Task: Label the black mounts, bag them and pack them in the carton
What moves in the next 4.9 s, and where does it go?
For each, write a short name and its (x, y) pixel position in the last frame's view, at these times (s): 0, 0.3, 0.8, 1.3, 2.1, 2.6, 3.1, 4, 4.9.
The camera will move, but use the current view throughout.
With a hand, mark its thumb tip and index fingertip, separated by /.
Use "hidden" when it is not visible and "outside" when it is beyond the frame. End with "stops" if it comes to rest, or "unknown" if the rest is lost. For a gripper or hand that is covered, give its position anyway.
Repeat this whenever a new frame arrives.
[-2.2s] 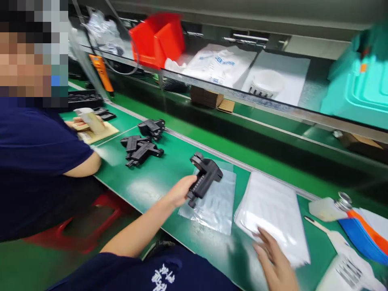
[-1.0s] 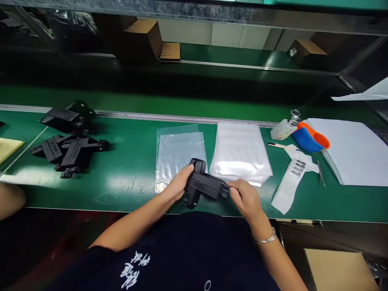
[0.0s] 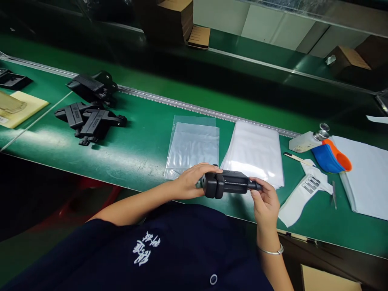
black plastic mount: (229, 184) (228, 181) (217, 185) (214, 179) (220, 193) (217, 190) (218, 185) (221, 179) (215, 182)
left hand: (209, 190)/(220, 170) (205, 188)/(218, 179) (208, 174)/(211, 163) (203, 177)/(203, 157) (203, 199)/(206, 169) (207, 196)/(210, 172) (209, 189)/(207, 165) (211, 169)/(213, 158) (205, 185)/(203, 161)
right hand: (252, 189)/(255, 180) (250, 191)/(253, 180) (245, 203)/(241, 189) (244, 193)/(240, 181) (263, 197)/(251, 196) (248, 184)/(238, 185) (250, 183)/(244, 190) (247, 194)/(247, 183) (252, 188)/(240, 183)

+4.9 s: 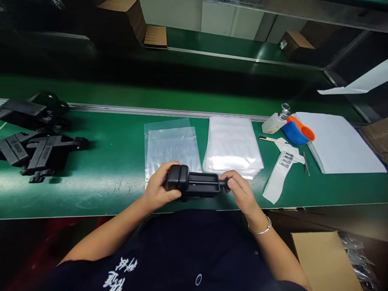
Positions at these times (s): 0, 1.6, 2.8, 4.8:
black plastic mount: (194, 183) (185, 155) (202, 182) (185, 174)
white strip of barcode labels: (279, 176) (279, 176) (279, 176) (271, 177)
left hand: (181, 190)/(179, 165) (167, 142)/(178, 145) (203, 169)/(206, 151) (183, 153)/(189, 152)
right hand: (231, 179)/(220, 177) (195, 200)/(189, 188) unknown

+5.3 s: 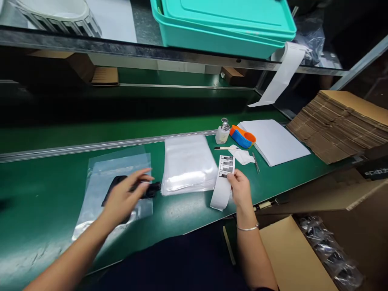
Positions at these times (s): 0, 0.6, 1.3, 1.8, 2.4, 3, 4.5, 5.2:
black plastic mount: (132, 188) (126, 196) (129, 195) (125, 204) (115, 207) (111, 208) (118, 212) (163, 192)
white strip of barcode labels: (222, 183) (203, 216) (227, 183) (233, 175) stops
small barcode sticker: hidden hidden hidden (147, 201) (140, 203) (139, 203) (140, 209) (178, 189)
clear plastic bag: (114, 192) (114, 192) (114, 192) (114, 192) (114, 192) (114, 192) (118, 188) (126, 190)
left hand: (148, 181)/(150, 170) (204, 193)/(205, 188) (141, 180)/(147, 170) (128, 203)/(133, 188) (126, 205)/(132, 189) (121, 206)/(126, 190) (109, 218)/(118, 205) (123, 216)/(130, 215)
right hand: (227, 172)/(226, 177) (214, 197)/(212, 198) (234, 162)/(242, 152) (150, 193)/(154, 199) (143, 194)/(146, 199) (142, 194)/(146, 200) (153, 207)/(148, 190) (186, 195)/(193, 176)

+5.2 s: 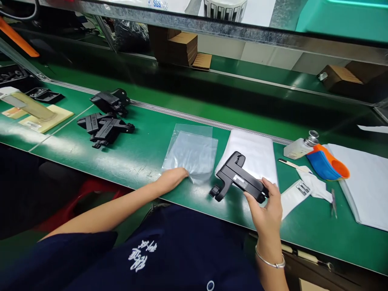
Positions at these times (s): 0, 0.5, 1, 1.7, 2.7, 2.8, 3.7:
black plastic mount: (238, 177) (238, 174) (238, 175) (239, 168) (238, 169) (237, 169) (230, 177)
small barcode sticker: (240, 181) (239, 177) (239, 179) (240, 171) (239, 174) (239, 174) (235, 175)
clear plastic bag: (191, 157) (193, 155) (193, 155) (195, 158) (193, 156) (192, 153) (182, 152)
left hand: (184, 174)/(187, 176) (187, 223)/(205, 209) (185, 194)/(198, 189) (178, 176)/(188, 176) (186, 174)/(184, 177) (183, 165)/(183, 166) (190, 170)/(188, 173)
right hand: (246, 191)/(261, 178) (245, 188)/(259, 175) (245, 189)/(260, 176) (247, 182)/(263, 171) (247, 184)/(258, 175) (247, 184)/(257, 175) (242, 187)/(260, 175)

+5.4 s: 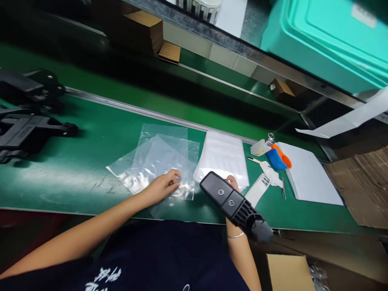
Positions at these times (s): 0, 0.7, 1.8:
black plastic mount: (230, 202) (185, 173) (180, 193)
clear plastic bag: (152, 166) (166, 148) (198, 197)
left hand: (177, 182)/(178, 178) (176, 171)/(182, 165) (187, 197)/(202, 181)
right hand: (218, 190)/(219, 177) (193, 184)/(197, 177) (183, 193)/(173, 187)

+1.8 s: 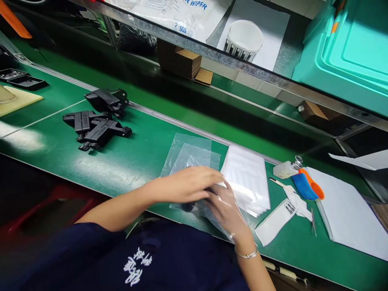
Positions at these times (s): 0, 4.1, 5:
black plastic mount: (101, 133) (215, 188) (215, 200)
right hand: (206, 200)/(198, 192) (222, 208)/(234, 185) (244, 208)/(237, 210)

